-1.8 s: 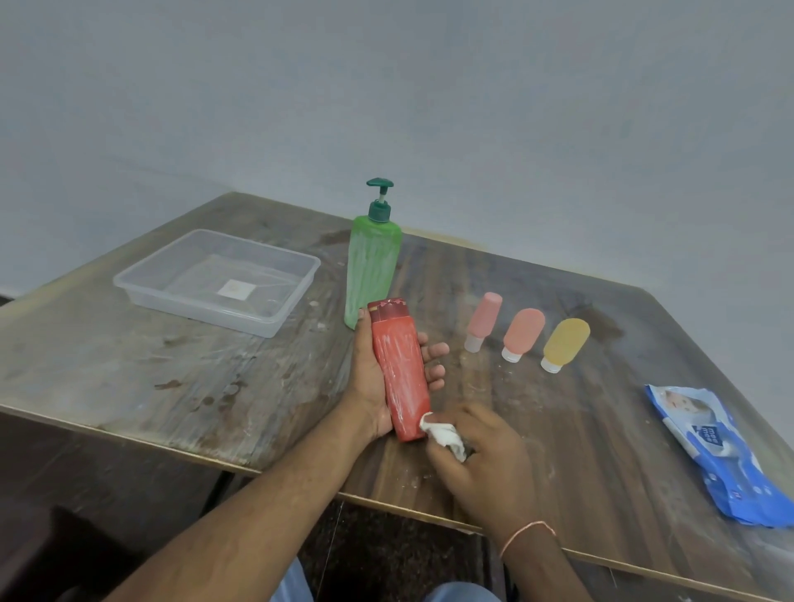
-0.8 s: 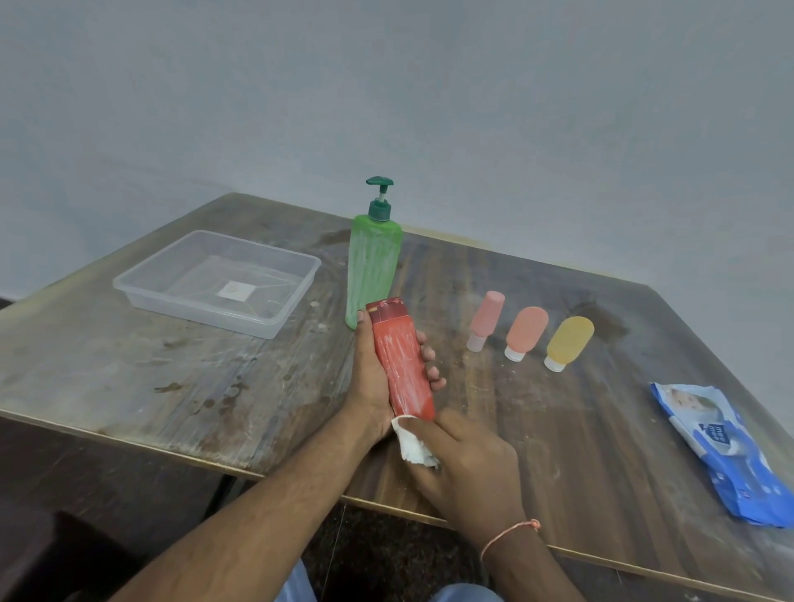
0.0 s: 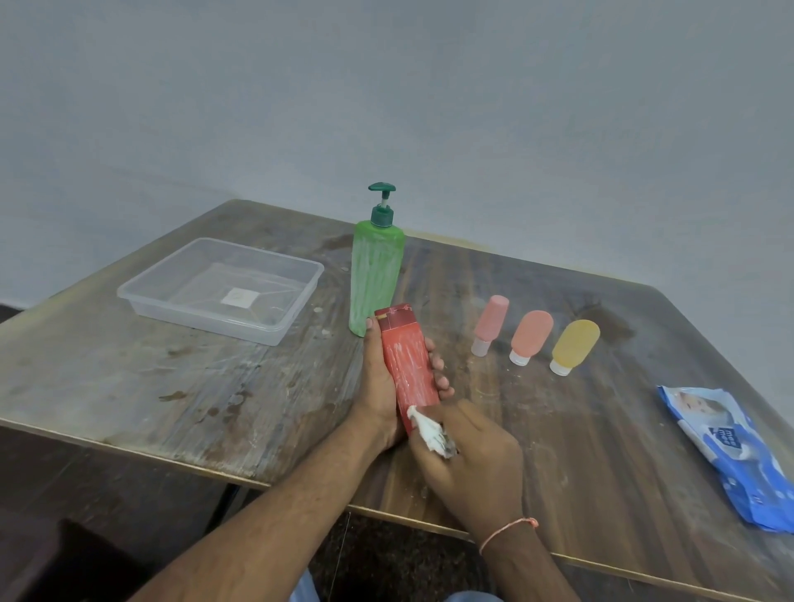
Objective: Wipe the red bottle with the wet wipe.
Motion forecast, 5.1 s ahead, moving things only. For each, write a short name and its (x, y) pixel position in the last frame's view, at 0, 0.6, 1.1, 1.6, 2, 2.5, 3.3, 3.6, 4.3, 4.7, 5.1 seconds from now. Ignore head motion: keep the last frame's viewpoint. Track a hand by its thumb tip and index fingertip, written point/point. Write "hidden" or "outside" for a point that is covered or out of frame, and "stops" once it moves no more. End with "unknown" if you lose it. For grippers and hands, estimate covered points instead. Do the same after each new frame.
red bottle: (411, 372) (408, 377) (412, 380) (413, 383) (416, 383) (420, 369) (418, 364) (418, 362) (413, 342) (411, 358) (409, 379)
white wet wipe: (431, 433) (443, 422) (464, 408) (459, 418) (457, 405) (423, 431) (422, 414) (422, 406) (418, 370) (424, 388) (441, 390)
right hand: (417, 423)/(421, 412) (428, 411)/(439, 419) (445, 399)/(452, 413) (437, 405)/(438, 403) (437, 399)/(439, 390) (416, 420)/(416, 403) (410, 404)/(409, 396) (410, 396)/(408, 389) (407, 362)/(412, 363) (411, 375)/(420, 384) (427, 377)/(428, 376)

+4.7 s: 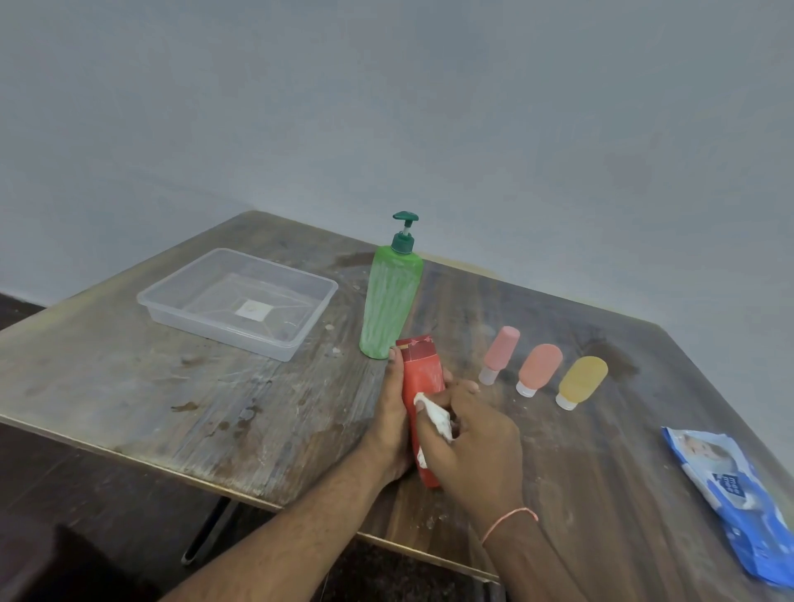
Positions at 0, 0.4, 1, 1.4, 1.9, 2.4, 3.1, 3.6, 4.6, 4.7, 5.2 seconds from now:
red bottle: (423, 385) (420, 405) (428, 411) (426, 411) (427, 411) (423, 415) (429, 400) (431, 414) (431, 419) (432, 417) (439, 413)
white wet wipe: (437, 417) (453, 420) (472, 404) (455, 389) (460, 383) (442, 392) (432, 459) (442, 522) (445, 366) (448, 365) (515, 481)
left hand: (396, 351)/(453, 386) (394, 347)/(450, 384) (393, 348)/(460, 374) (395, 349)/(462, 374) (392, 351)/(461, 372) (397, 355)/(454, 371) (409, 352)/(455, 383) (406, 351)/(457, 381) (409, 355)/(458, 370) (407, 357)/(457, 373) (428, 358)/(439, 370)
right hand: (425, 404)/(433, 413) (440, 406)/(440, 405) (460, 390)/(458, 382) (441, 378)/(441, 378) (444, 372)/(447, 381) (429, 383)/(426, 377) (426, 465)/(409, 443) (442, 523)/(421, 505) (431, 360)/(426, 351) (434, 360)/(431, 352) (504, 465)/(501, 453)

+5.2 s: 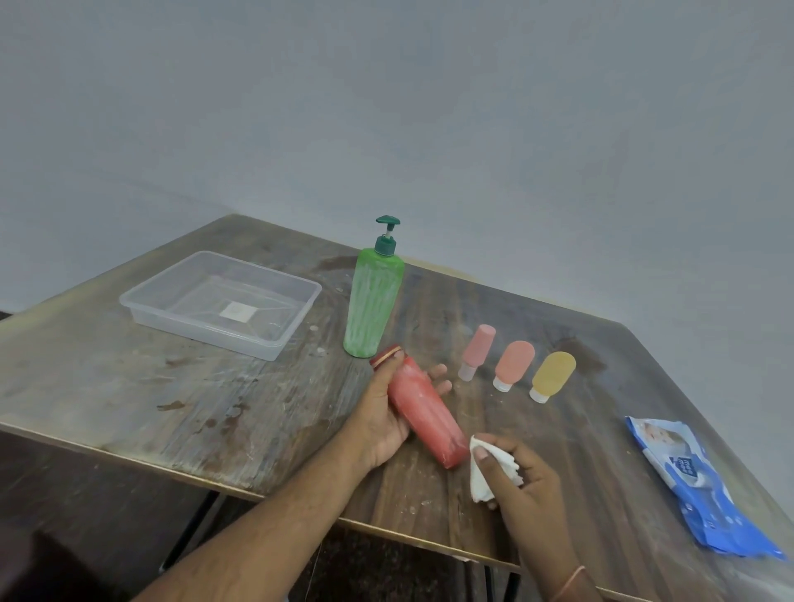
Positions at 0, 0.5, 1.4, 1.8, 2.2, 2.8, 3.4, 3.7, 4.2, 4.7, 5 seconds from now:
red bottle: (421, 406) (405, 413) (403, 416) (406, 414) (408, 413) (405, 409) (404, 415) stops
white wet wipe: (491, 465) (472, 468) (452, 481) (438, 487) (417, 499) (436, 472) (454, 458) (463, 455) (451, 445) (448, 434) (447, 437)
left hand: (410, 354)/(420, 366) (354, 342)/(414, 354) (367, 340)/(415, 361) (365, 340)/(412, 359) (365, 340)/(414, 359) (365, 340)/(416, 359) (361, 340)/(415, 358) (364, 340)/(416, 359) stops
right hand: (481, 451)/(479, 440) (462, 462)/(460, 452) (445, 483)/(433, 468) (432, 484)/(423, 468) (409, 489)/(402, 480) (423, 469)/(414, 454) (437, 455)/(435, 445) (444, 451)/(438, 441) (435, 445)/(431, 433) (432, 435)/(425, 426) (431, 438)/(428, 439)

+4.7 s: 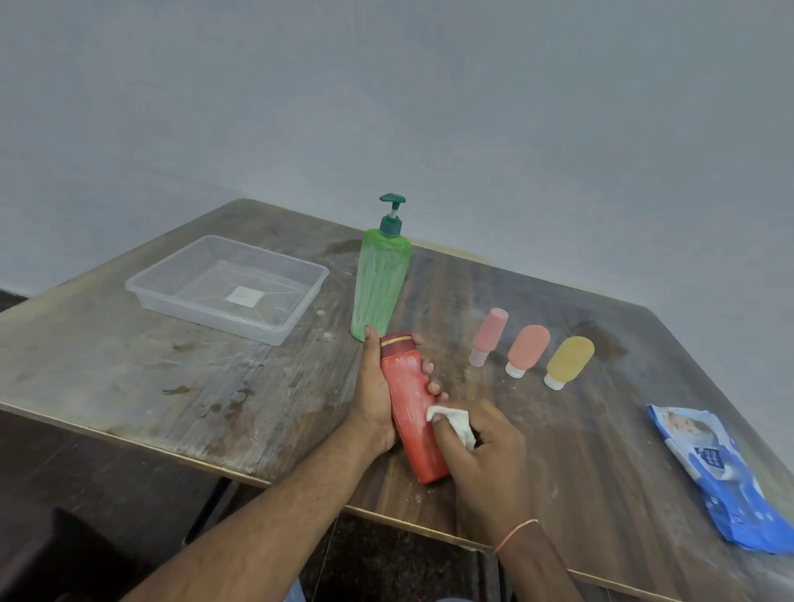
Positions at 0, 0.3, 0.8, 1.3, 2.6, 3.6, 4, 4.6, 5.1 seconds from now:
red bottle: (412, 406) (412, 406) (414, 399) (417, 388) (417, 412) (418, 418) (420, 420) (424, 429) (426, 420)
white wet wipe: (455, 422) (454, 425) (440, 462) (414, 448) (457, 405) (447, 385) (435, 374) (418, 381) (436, 409)
left hand: (374, 324)/(428, 348) (374, 324)/(428, 348) (380, 327)/(427, 349) (381, 334)/(434, 358) (385, 332)/(433, 351) (391, 335)/(434, 355) (388, 338)/(439, 357) (393, 345)/(434, 365) (398, 344)/(440, 360)
right hand: (440, 422)/(431, 413) (438, 426)/(433, 427) (424, 460)/(419, 447) (410, 439)/(404, 430) (446, 405)/(437, 394) (439, 384)/(428, 375) (427, 373)/(417, 363) (406, 382)/(396, 371) (420, 410)/(417, 402)

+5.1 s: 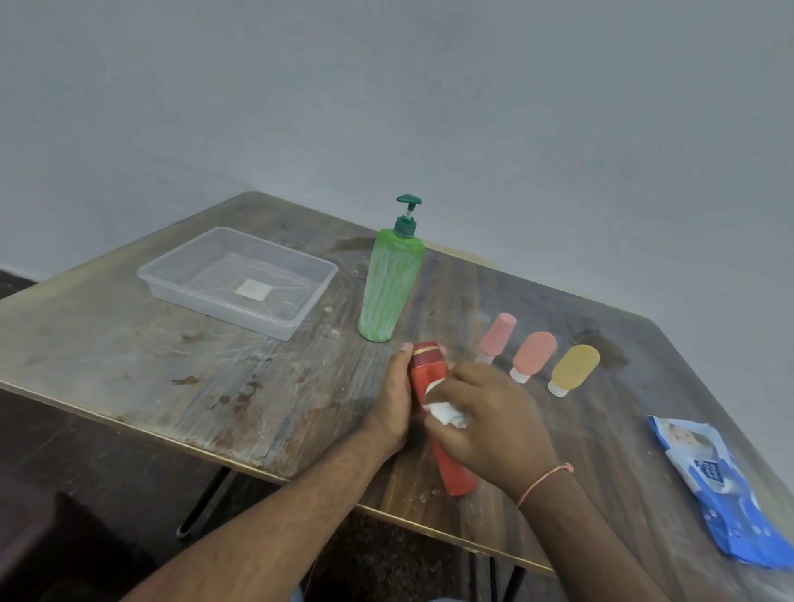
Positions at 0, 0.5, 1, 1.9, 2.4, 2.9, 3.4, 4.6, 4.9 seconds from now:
red bottle: (433, 421) (431, 398) (431, 417) (427, 412) (412, 365) (427, 408) (427, 409) (467, 419) (474, 429)
white wet wipe: (444, 411) (448, 454) (458, 415) (465, 466) (408, 407) (441, 482) (457, 482) (495, 443) (508, 432)
left hand: (407, 344)/(449, 363) (410, 344)/(445, 361) (405, 344)/(445, 362) (401, 343)/(440, 358) (393, 341)/(433, 352) (400, 342)/(438, 355) (399, 340)/(437, 353) (470, 330)/(491, 336) (481, 354)/(495, 341)
right hand: (429, 411)/(426, 403) (438, 459)/(431, 451) (461, 423)/(445, 410) (464, 474)/(451, 452) (410, 425)/(398, 403) (446, 511)/(426, 492) (456, 491)/(439, 475) (499, 434)/(494, 419) (512, 426)/(509, 409)

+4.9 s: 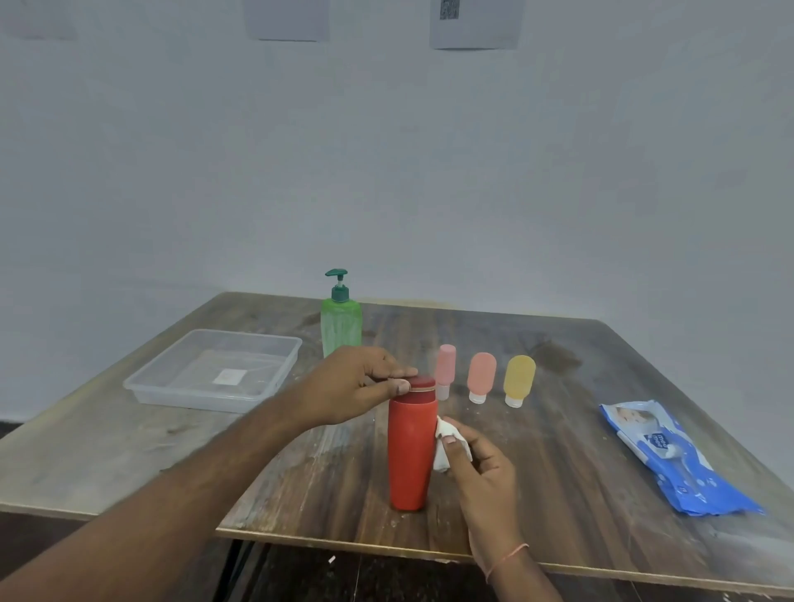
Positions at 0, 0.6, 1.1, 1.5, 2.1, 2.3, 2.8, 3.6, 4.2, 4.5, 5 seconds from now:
red bottle: (412, 444) (394, 455) (409, 439) (400, 461) (410, 458) (405, 482) (419, 468) (408, 388) (403, 358) stops
white wet wipe: (448, 442) (411, 433) (386, 463) (406, 412) (434, 412) (397, 422) (437, 406) (465, 492) stops
left hand: (404, 380)/(416, 367) (398, 393)/(414, 380) (398, 395)/(414, 379) (398, 398)/(420, 384) (404, 440)/(413, 386) (410, 440)/(424, 392) (425, 449)/(420, 383) (398, 374)/(393, 338) (397, 346)/(397, 318) (395, 345)/(394, 317) (385, 353)/(385, 312)
right hand: (450, 436)/(443, 422) (417, 440)/(414, 427) (379, 491)/(374, 481) (409, 424)/(404, 410) (443, 421)/(439, 402) (414, 422)/(400, 412) (434, 372)/(431, 395) (461, 461)/(460, 467) stops

